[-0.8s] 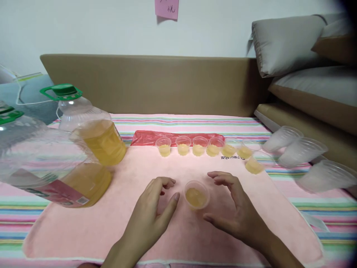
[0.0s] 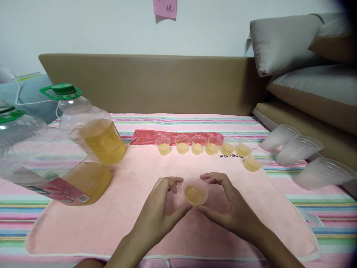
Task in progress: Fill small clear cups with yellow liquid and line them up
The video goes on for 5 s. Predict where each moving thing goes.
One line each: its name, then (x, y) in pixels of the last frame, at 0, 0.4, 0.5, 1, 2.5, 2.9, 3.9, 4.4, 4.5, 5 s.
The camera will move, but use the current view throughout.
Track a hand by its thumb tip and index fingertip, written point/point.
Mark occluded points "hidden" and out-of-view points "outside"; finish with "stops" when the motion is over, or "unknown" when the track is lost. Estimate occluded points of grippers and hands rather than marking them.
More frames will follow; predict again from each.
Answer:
small clear cup of yellow liquid: (195, 193) (195, 192) (195, 192) (197, 189) (235, 160) stops
left hand: (190, 201)/(180, 188) (184, 196)/(178, 189) (180, 191)/(175, 191) (176, 186)/(173, 194) (179, 192)/(178, 200) (179, 193)/(178, 200) (180, 193)/(180, 200) (182, 195)/(180, 203) (188, 202)/(183, 213) (208, 239)/(206, 246)
right hand: (202, 202)/(207, 182) (196, 204)/(203, 178) (195, 205)/(202, 180) (197, 196)/(203, 177) (234, 157)/(249, 152) (233, 157)/(246, 153) (236, 159)/(245, 151) (270, 159)/(265, 168) (247, 177)/(249, 193) (208, 217)/(216, 234)

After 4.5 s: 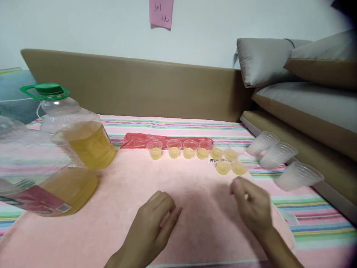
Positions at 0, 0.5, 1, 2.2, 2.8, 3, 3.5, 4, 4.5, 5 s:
stack of clear plastic cups: (298, 176) (298, 176) (298, 176) (298, 175) (313, 173) (293, 169) (193, 192) (192, 197) stops
left hand: (178, 209)/(173, 221) (197, 246)/(196, 254) (204, 257)/(218, 251) (202, 250)/(218, 251) (212, 265)/(212, 243) (209, 242)/(202, 210) (195, 217)/(175, 167) (195, 218)/(186, 175) (192, 214)/(183, 177) (189, 213)/(183, 178)
right hand: (234, 182)/(236, 197) (198, 223)/(205, 240) (293, 170)/(328, 173) (284, 175)/(325, 179) (285, 179)/(349, 171) (268, 185)/(326, 167) (198, 203)/(212, 180) (195, 208)/(208, 183) (196, 208)/(207, 184) (197, 207)/(206, 189)

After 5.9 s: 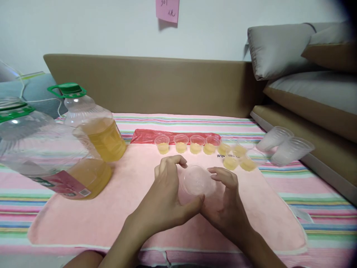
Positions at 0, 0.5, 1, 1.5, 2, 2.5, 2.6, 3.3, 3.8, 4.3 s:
stack of clear plastic cups: (198, 184) (217, 172) (219, 170) (242, 165) (325, 165) (309, 166) (309, 166) (311, 169) (307, 172) (307, 172)
small empty clear cup: hidden (162, 170) (183, 193) (185, 187) stops
left hand: (199, 197)/(186, 166) (161, 182)/(151, 153) (179, 207)/(184, 179) (185, 190)/(183, 169) (215, 207)/(214, 217) (254, 256)/(247, 261) (257, 262)/(248, 264) (250, 251)/(245, 255) (169, 181)/(165, 181) (175, 200)/(169, 187)
right hand: (204, 193)/(213, 178) (214, 181)/(232, 165) (216, 179)/(236, 161) (230, 175)/(269, 163) (306, 168)/outside (297, 168)/(337, 172) (297, 168)/(336, 172) (292, 170)/(339, 177) (258, 176)/(264, 166) (189, 201)/(194, 179)

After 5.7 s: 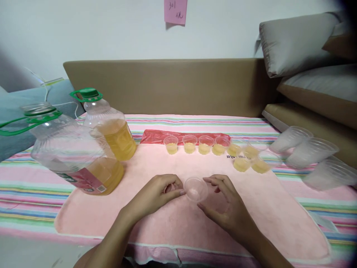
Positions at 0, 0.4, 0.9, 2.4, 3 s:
left hand: (186, 191)/(180, 195) (186, 190)/(181, 195) (177, 176)/(170, 190) (21, 148)/(10, 135) (49, 137)/(9, 146)
right hand: (200, 200)/(204, 182) (201, 199)/(204, 180) (210, 193)/(213, 176) (239, 189)/(230, 187) (252, 181)/(251, 197)

